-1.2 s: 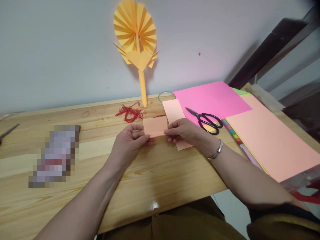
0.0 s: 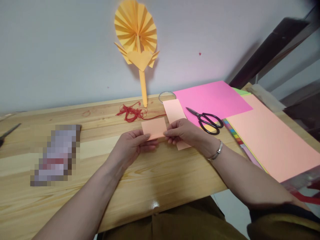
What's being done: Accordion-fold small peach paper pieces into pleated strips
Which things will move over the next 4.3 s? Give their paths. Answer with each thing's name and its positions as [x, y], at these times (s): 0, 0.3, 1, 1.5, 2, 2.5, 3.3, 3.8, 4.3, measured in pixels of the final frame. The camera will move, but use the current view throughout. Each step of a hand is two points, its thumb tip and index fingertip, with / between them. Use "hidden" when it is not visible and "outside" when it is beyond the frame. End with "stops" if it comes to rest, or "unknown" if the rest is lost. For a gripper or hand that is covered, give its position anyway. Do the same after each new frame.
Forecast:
left hand: [151, 136]/[154, 133] [153, 138]/[156, 139] [155, 138]/[151, 143] [157, 140]/[153, 144] [157, 141]/[153, 145] [157, 140]/[153, 144] [157, 139]/[153, 145] [158, 141]/[153, 148] [155, 139]/[151, 144]
right hand: [164, 134]/[167, 136] [162, 136]/[166, 138] [160, 137]/[164, 139] [160, 132]/[166, 138] [160, 132]/[165, 138] [157, 137]/[164, 145] [159, 139]/[169, 144] [158, 140]/[168, 145] [160, 136]/[169, 141]

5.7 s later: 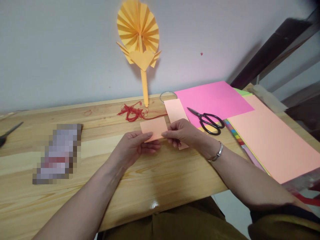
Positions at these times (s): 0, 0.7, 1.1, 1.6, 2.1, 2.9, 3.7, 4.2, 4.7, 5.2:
small peach paper piece: [154, 129] [151, 131] [155, 124] [155, 123] [152, 124] [149, 123] [150, 124] [150, 125] [151, 126] [152, 129]
left hand: [154, 135]/[157, 137] [158, 139]/[157, 140] [153, 133]/[151, 133] [154, 133]/[149, 130] [155, 134]/[152, 132] [154, 132]/[149, 131] [152, 132]/[149, 129] stops
right hand: [161, 135]/[171, 140] [158, 137]/[169, 142] [162, 131]/[170, 137] [161, 130]/[169, 136] [160, 132]/[166, 137] [162, 130]/[162, 127] stops

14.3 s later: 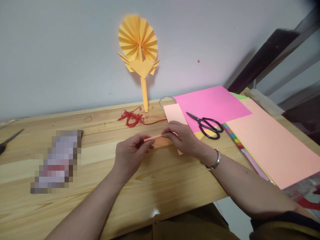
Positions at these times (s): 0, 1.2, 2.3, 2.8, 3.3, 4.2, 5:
small peach paper piece: [157, 140] [159, 145] [156, 142] [154, 138] [146, 124] [150, 133] [147, 136]
left hand: [152, 140]/[151, 140] [155, 145]/[157, 144] [155, 144]/[156, 139] [150, 139]/[151, 139] [144, 132]/[142, 135] [152, 144]/[152, 138] [152, 142]/[151, 143]
right hand: [166, 133]/[164, 137] [162, 138]/[161, 141] [163, 139]/[162, 141] [161, 141]/[155, 135] [159, 135]/[156, 136] [159, 135]/[163, 140] [158, 135]/[160, 140]

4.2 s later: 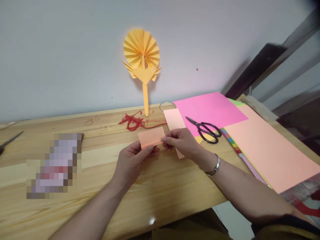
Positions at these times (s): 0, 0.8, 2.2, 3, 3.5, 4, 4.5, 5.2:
small peach paper piece: [151, 137] [148, 140] [148, 140] [148, 142] [147, 143] [147, 143] [146, 145] [150, 141]
left hand: [153, 147]/[153, 142] [153, 146]/[152, 147] [153, 147]/[152, 148] [155, 150]/[154, 150] [155, 150]/[155, 149] [155, 151]/[155, 150] [156, 152]/[156, 155] [151, 146]/[149, 143]
right hand: [161, 139]/[164, 144] [159, 139]/[161, 143] [161, 144]/[158, 142] [160, 144]/[157, 143] [161, 143]/[157, 143] [161, 143]/[158, 143] [161, 143]/[157, 144] [164, 140]/[161, 141]

